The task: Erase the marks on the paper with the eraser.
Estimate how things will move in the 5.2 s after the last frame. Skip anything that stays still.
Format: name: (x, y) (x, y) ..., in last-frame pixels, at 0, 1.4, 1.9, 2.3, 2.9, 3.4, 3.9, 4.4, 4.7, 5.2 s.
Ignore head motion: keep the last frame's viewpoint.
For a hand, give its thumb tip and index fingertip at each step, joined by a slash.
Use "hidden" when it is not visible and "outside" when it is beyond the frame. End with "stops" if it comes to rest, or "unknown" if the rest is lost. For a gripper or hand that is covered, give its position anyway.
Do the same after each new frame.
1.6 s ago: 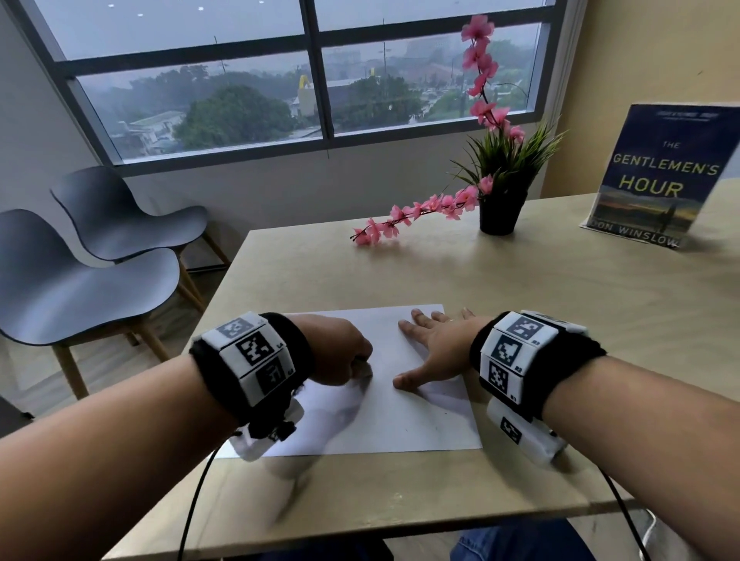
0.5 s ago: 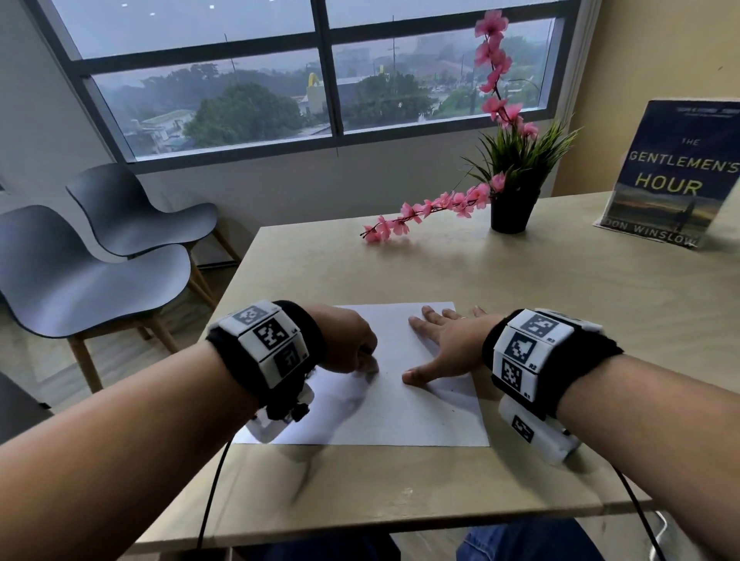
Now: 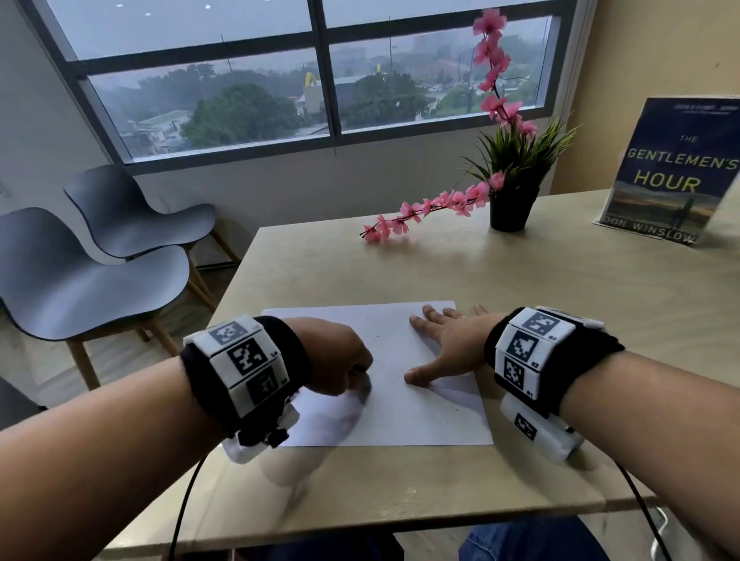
small white eraser: (362, 381) (390, 377) (376, 393) (370, 400) (365, 404) (379, 388) (389, 410) (365, 398) (355, 403) (376, 420)
left hand: (358, 369)/(347, 376) (398, 370)/(378, 371) (380, 384)/(364, 386) (368, 386)/(352, 390) (361, 394)/(352, 400) (383, 379)/(369, 385) (391, 400)/(377, 401) (365, 391)/(353, 394) (355, 394)/(345, 400) (377, 410)/(363, 411)

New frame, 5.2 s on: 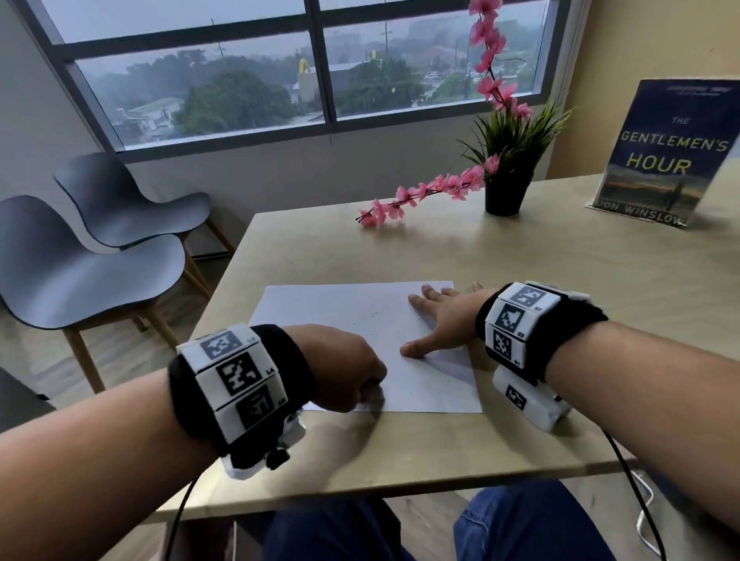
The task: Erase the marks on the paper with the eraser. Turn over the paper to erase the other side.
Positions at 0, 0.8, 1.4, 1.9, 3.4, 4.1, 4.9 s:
white sheet of paper: (358, 340) (358, 340) (358, 340) (358, 340) (240, 234) (324, 369) (342, 362)
small white eraser: (373, 394) (384, 381) (351, 314) (418, 327) (346, 194) (331, 282) (271, 354)
left hand: (375, 385)/(360, 386) (387, 374)/(372, 379) (361, 315)/(344, 310) (369, 321)/(359, 292) (154, 246)/(159, 236) (248, 352)/(259, 328) (265, 396)/(269, 320)
right hand: (400, 349)/(412, 292) (400, 350)/(412, 293) (405, 339)/(404, 297) (417, 329)/(424, 317) (343, 203)/(357, 200) (319, 286)/(325, 272) (265, 356)/(280, 341)

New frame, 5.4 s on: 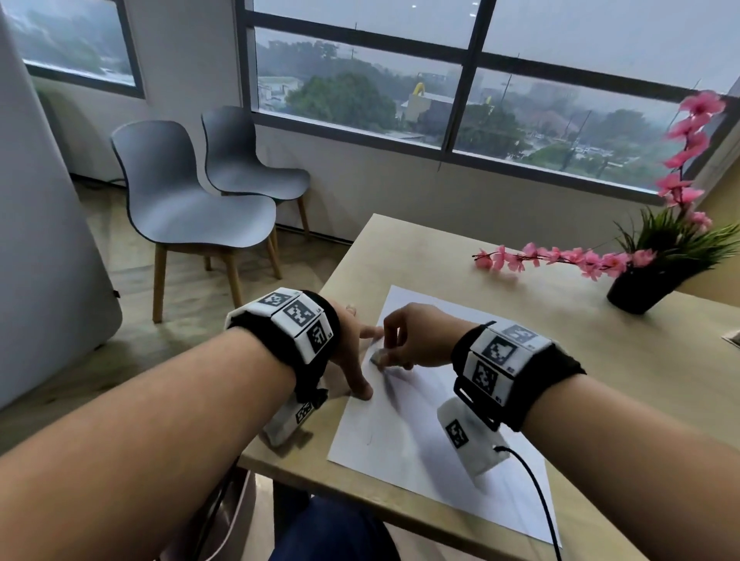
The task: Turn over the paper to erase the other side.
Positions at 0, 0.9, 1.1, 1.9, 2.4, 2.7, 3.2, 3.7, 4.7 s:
small white eraser: (378, 359) (384, 392) (395, 354) (403, 373) (419, 387) (415, 383) (413, 370) (424, 369) (437, 372)
left hand: (371, 393)/(385, 320) (372, 396)/(387, 322) (371, 395)/(385, 322) (372, 394)/(386, 322) (369, 396)/(385, 328) (402, 408)/(411, 330) (404, 404)/(408, 329) (421, 402)/(409, 325) (419, 405)/(418, 327)
right hand: (375, 361)/(389, 355) (384, 393)/(395, 386) (387, 359)/(403, 351) (397, 375)/(414, 369) (412, 388)/(429, 382) (408, 385)/(425, 377) (407, 375)/(423, 363) (416, 373)/(434, 364) (431, 378)/(446, 367)

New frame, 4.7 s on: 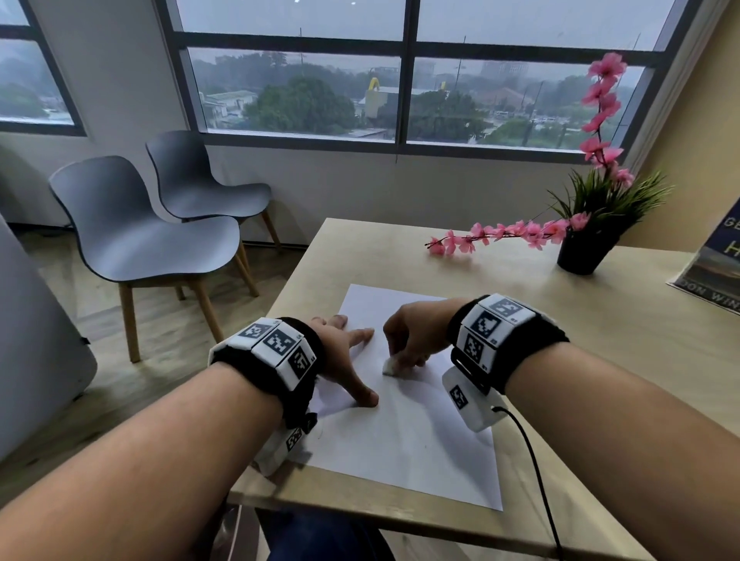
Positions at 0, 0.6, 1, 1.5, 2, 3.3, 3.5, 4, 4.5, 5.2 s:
small white eraser: (391, 367) (400, 380) (407, 396) (413, 371) (420, 367) (439, 385) (443, 381) (459, 405) (457, 388) (453, 386)
left hand: (376, 402)/(371, 325) (375, 403)/(372, 325) (377, 404)/(371, 325) (377, 403)/(371, 325) (377, 402)/(371, 325) (376, 402)/(371, 325) (375, 402)/(371, 325) (379, 407)/(371, 329) (438, 435)/(429, 348) (433, 430)/(429, 345)
right hand: (385, 373)/(399, 360) (394, 382)/(410, 369) (402, 397)/(418, 383) (409, 379)/(423, 365) (415, 373)/(431, 360) (435, 390)/(448, 376) (438, 386)/(453, 374) (454, 413)/(468, 398) (448, 395)/(461, 381) (448, 390)/(460, 378)

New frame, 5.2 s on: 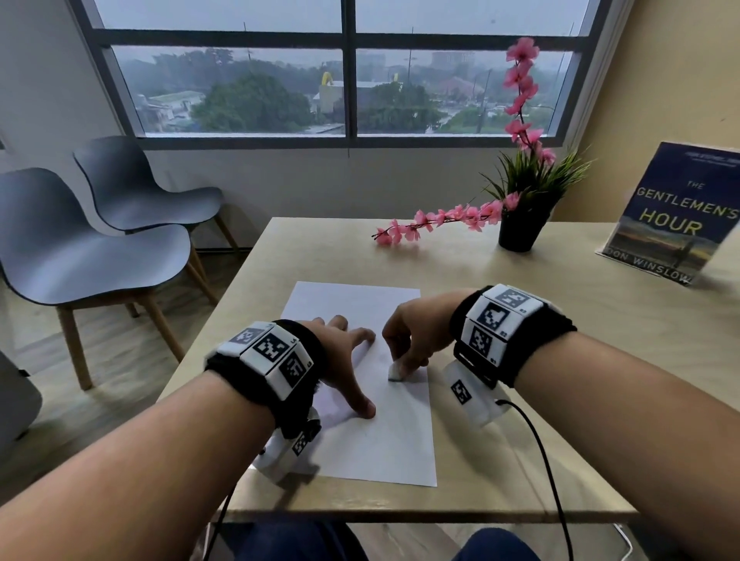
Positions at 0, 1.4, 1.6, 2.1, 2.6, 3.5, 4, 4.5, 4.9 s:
white sheet of paper: (351, 369) (351, 369) (351, 369) (342, 355) (340, 358) stops
small white eraser: (397, 372) (411, 348) (409, 388) (407, 398) (408, 417) (390, 401) (413, 372) (399, 364) (397, 362)
left hand: (376, 419)/(373, 335) (377, 417)/(374, 334) (379, 421)/(375, 344) (358, 447)/(377, 353) (357, 448)/(373, 352) (355, 444)/(365, 348) (346, 432)/(366, 352) (344, 435)/(361, 347) (344, 434)/(361, 347)
right hand: (392, 377)/(403, 364) (405, 354)/(414, 341) (402, 394)/(410, 379) (397, 404)/(406, 388) (400, 424)/(407, 407) (382, 407)/(392, 392) (406, 380)/(419, 364) (391, 372)/(401, 360) (392, 370)/(401, 357)

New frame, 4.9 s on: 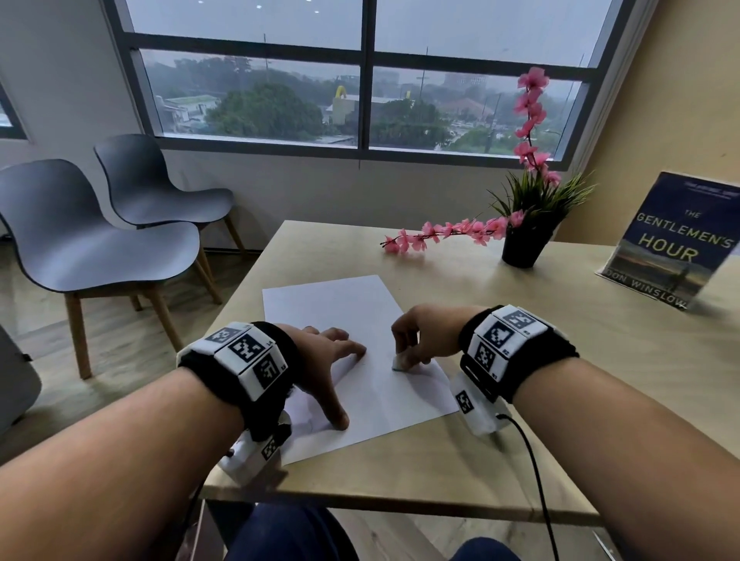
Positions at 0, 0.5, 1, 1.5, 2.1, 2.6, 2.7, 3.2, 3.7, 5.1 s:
white sheet of paper: (345, 356) (345, 356) (345, 356) (345, 356) (348, 357) (375, 351) stops
small white eraser: (400, 362) (396, 376) (391, 390) (380, 368) (387, 383) (401, 387) (398, 379) (397, 393) (385, 380) (387, 383)
right hand: (395, 370)/(404, 358) (389, 384)/(398, 373) (386, 394)/(397, 382) (373, 377)/(387, 367) (382, 388)/(393, 379) (394, 393)/(405, 380) (392, 384)/(402, 372) (390, 395)/(402, 385) (378, 386)/(393, 375) (382, 388)/(391, 377)

